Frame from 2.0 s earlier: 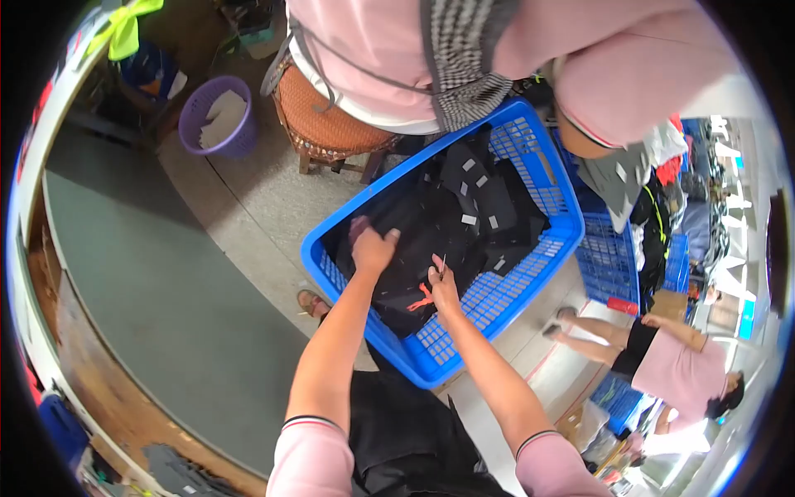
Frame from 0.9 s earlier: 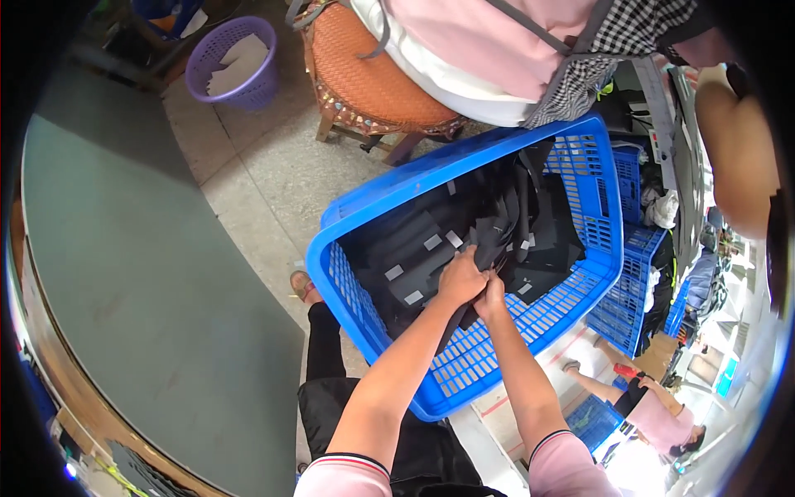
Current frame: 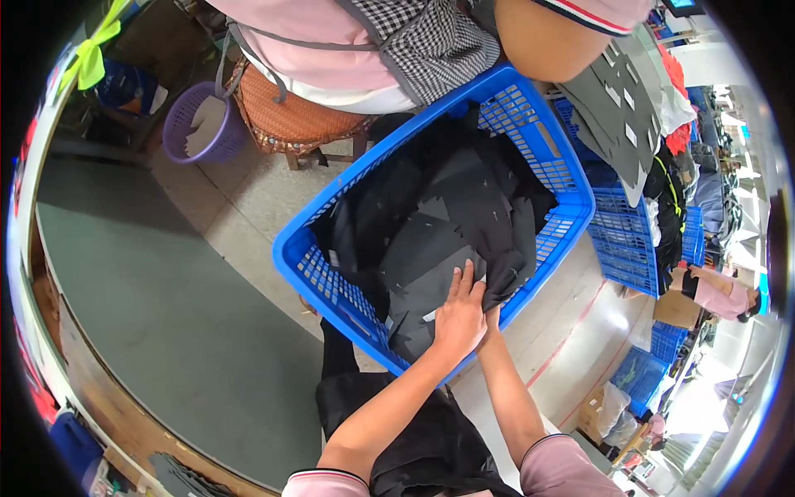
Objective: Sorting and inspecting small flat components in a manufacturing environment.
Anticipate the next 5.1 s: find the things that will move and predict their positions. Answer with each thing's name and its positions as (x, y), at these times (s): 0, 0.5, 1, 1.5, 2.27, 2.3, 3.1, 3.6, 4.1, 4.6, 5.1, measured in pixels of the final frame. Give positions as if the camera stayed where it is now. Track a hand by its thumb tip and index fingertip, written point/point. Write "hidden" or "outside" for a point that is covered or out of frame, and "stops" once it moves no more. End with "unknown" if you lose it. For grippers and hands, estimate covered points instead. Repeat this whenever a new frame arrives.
thread snips with orange cord: hidden hidden hidden hidden hidden hidden hidden (69, 282) (71, 347) (70, 350) (57, 406)
large bunch of dark gray fabric panels: (453, 255) (480, 333) (521, 341) (283, 432) (77, 405) (80, 403) (75, 389) (85, 387) (79, 398) stops
gray fabric panel with white tabs: hidden hidden hidden hidden hidden hidden hidden (96, 378) (91, 391) (90, 394) (84, 454)
left hand: (477, 309)/(480, 286) (509, 393)/(525, 368) (564, 386)/(583, 357) (417, 483)/(413, 468) (80, 378)/(74, 380) (85, 373)/(78, 374) (84, 358)/(79, 359) (107, 363)/(85, 358) (88, 381)/(80, 393) (87, 393)/(77, 392) unknown
right hand: (491, 281)/(469, 269) (522, 347)/(497, 328) (534, 361)/(511, 333) (402, 429)/(371, 392) (92, 355)/(84, 370) (94, 354)/(87, 369) (77, 323)/(91, 336) (64, 293)/(80, 293) (74, 354)/(70, 347) (78, 363)/(71, 354) (65, 416)/(60, 413)

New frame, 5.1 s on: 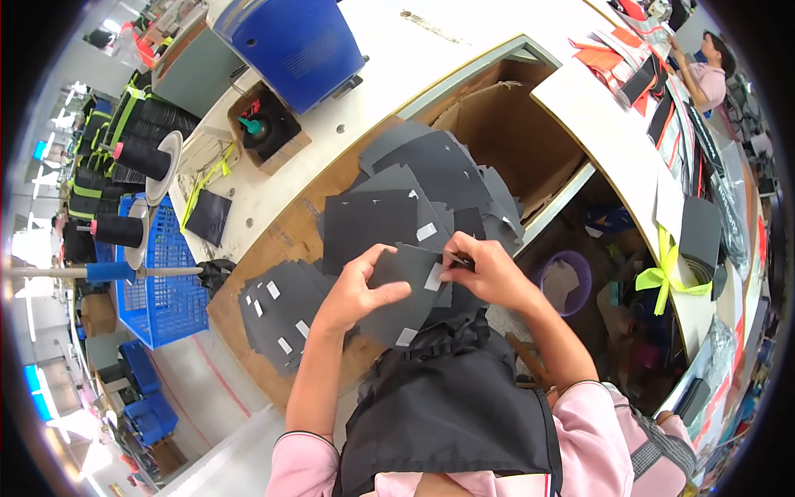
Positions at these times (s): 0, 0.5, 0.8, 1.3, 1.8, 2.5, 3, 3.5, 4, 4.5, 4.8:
thread snips with orange cord: (460, 260) (452, 278) (441, 282) (443, 268) (435, 270) (440, 278) (454, 272) (451, 248) (445, 283) (431, 283) (470, 265)
gray fabric panel with white tabs: (400, 293) (405, 304) (403, 307) (402, 306) (402, 294) (405, 317) (402, 284) (398, 274) (405, 311) (399, 303) (397, 301)
left hand: (406, 271)/(406, 259) (404, 256)/(413, 263) (401, 263)/(409, 271) (404, 266)/(411, 268) (392, 270)/(370, 229) (415, 279)/(423, 277) (383, 248)/(389, 240) (365, 268)/(328, 238) (405, 280)/(401, 268) (402, 279)/(389, 253) (393, 282)/(378, 245)
right hand: (448, 277)/(450, 258) (445, 289)/(448, 261) (447, 290)/(444, 269) (447, 281)/(446, 260) (427, 287)/(431, 275) (452, 287)/(449, 270) (445, 282)/(447, 270) (429, 268)/(441, 269) (447, 288)/(452, 268) (437, 294)/(441, 274) (453, 280)/(456, 241)

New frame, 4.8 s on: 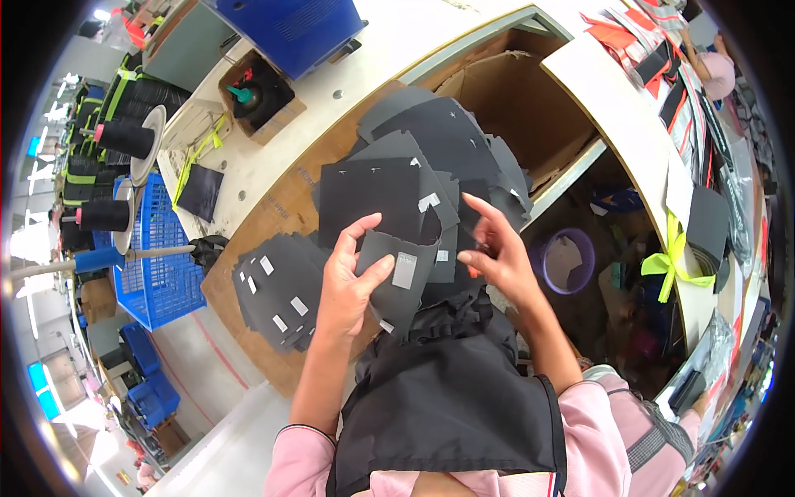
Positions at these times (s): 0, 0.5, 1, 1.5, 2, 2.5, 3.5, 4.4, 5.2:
thread snips with orange cord: (477, 241) (444, 243) (443, 255) (440, 250) (435, 263) (439, 261) (439, 193) (387, 288) (457, 255)
gray fabric panel with white tabs: (397, 280) (417, 286) (389, 300) (396, 310) (400, 311) (403, 312) (293, 300) (283, 298) (283, 298)
gray fabric panel with white tabs: (370, 199) (370, 199) (370, 199) (370, 199) (370, 199) (370, 199) (370, 205) (344, 229) (397, 285)
left hand: (393, 259)/(378, 218) (410, 261)/(419, 231) (406, 259)/(413, 251) (412, 261)/(413, 253) (413, 262)/(413, 257) (417, 268)/(419, 258) (275, 287)/(260, 264) (360, 228)/(364, 214) (414, 265)/(416, 267)
right hand: (459, 257)/(462, 214) (433, 265)/(433, 259) (447, 260)/(447, 239) (437, 264)/(439, 244) (426, 267)/(430, 249) (444, 272)/(444, 251) (431, 193)/(443, 179) (402, 272)/(392, 270) (451, 262)/(453, 241)

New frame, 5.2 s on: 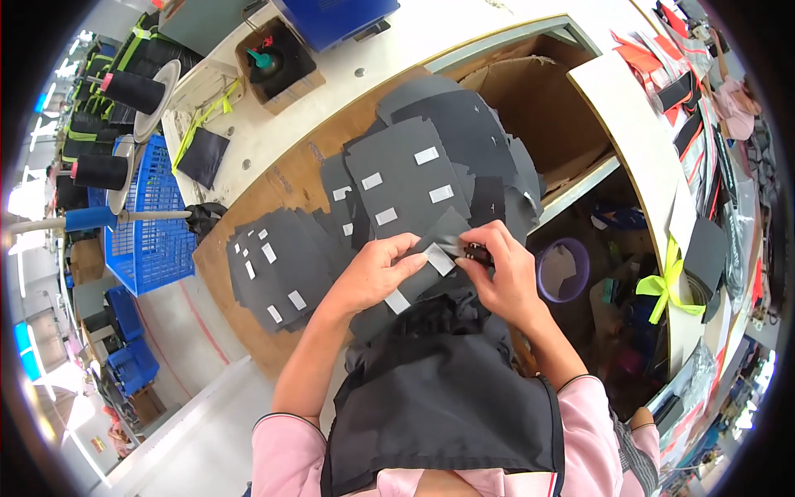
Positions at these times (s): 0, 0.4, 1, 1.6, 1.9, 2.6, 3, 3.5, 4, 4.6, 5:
thread snips with orange cord: (470, 251) (461, 253) (448, 266) (467, 254) (473, 243) (438, 267) (438, 274) (455, 257) (468, 215) (495, 210) (440, 255)
gray fabric panel with white tabs: (410, 276) (409, 279) (395, 294) (399, 291) (407, 280) (399, 290) (400, 294) (397, 288) (406, 239) (424, 268) (407, 276)
left hand: (423, 257)/(424, 258) (419, 259)/(418, 265) (413, 274)/(416, 271) (416, 269)/(414, 267) (403, 285)/(404, 272) (409, 288)/(410, 270) (410, 290)/(414, 272) (405, 278)/(408, 257) (371, 264)/(368, 236) (413, 244)/(413, 239) (411, 246)/(414, 240)
right hand: (462, 258)/(467, 236) (459, 266)/(463, 245) (467, 276)/(460, 258) (461, 266)/(460, 244) (455, 255)/(466, 245) (451, 276)/(444, 259) (451, 282)/(447, 263) (455, 263)/(457, 246) (454, 214)/(434, 216) (470, 226)/(484, 198) (450, 266)/(452, 242)

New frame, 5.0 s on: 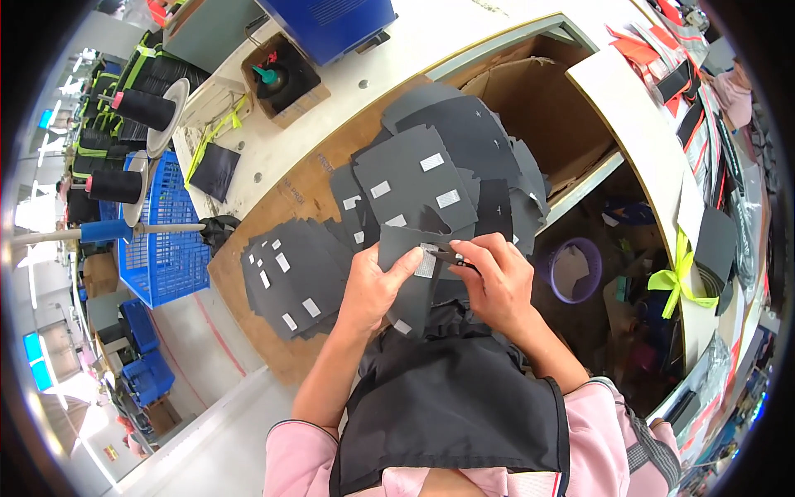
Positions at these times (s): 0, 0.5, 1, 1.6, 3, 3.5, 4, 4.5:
thread snips with orange cord: (447, 257) (458, 254) (464, 240) (473, 228) (461, 271) (458, 273) (461, 200) (482, 244)
gray fabric panel with white tabs: (416, 280) (413, 282) (395, 285) (406, 298) (396, 317) (393, 312) (298, 283) (284, 286)
gray fabric panel with white tabs: (414, 186) (414, 186) (414, 186) (414, 186) (414, 186) (414, 186) (413, 192) (417, 238)
left hand: (419, 249)/(422, 244) (417, 254)/(421, 248) (380, 263)/(380, 245) (433, 262)/(441, 254) (434, 283)/(440, 276) (428, 282)/(432, 274) (287, 269)/(280, 249) (412, 205)/(402, 150)
right hand: (458, 268)/(458, 244) (460, 266)/(460, 246) (457, 259)/(448, 240) (453, 251)/(453, 238) (483, 273)/(467, 257) (475, 278)/(466, 261) (458, 206)/(471, 195) (481, 248)/(468, 233)

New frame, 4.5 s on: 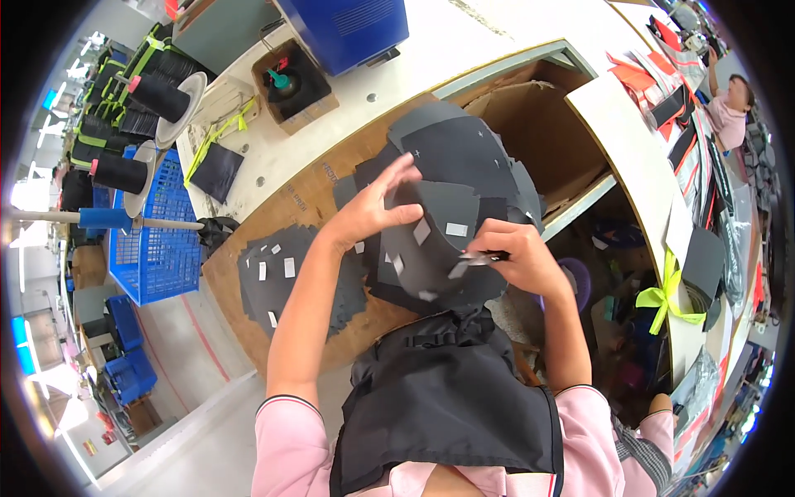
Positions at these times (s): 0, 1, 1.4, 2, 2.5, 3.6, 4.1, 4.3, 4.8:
thread snips with orange cord: (484, 257) (460, 262) (459, 264) (480, 241) (474, 239) (471, 281) (474, 275) (472, 286) (467, 282)
gray fabric panel with white tabs: (422, 248) (418, 281) (414, 283) (444, 281) (442, 294) (414, 307) (410, 309) (409, 310) (420, 248)
left hand: (422, 216)/(413, 164) (420, 259)/(409, 248) (417, 261)/(408, 240) (400, 254)/(415, 232) (439, 265)/(436, 261) (437, 273)/(439, 277) (439, 270)/(439, 278) (438, 270)/(438, 277) (386, 218)/(398, 211)
right hand: (483, 260)/(472, 246) (462, 274)/(469, 250) (463, 274)/(470, 255) (466, 257)/(473, 260) (467, 262)/(469, 251) (482, 290)/(479, 269) (474, 287)/(474, 268) (476, 292)/(478, 271) (470, 260)/(457, 265)

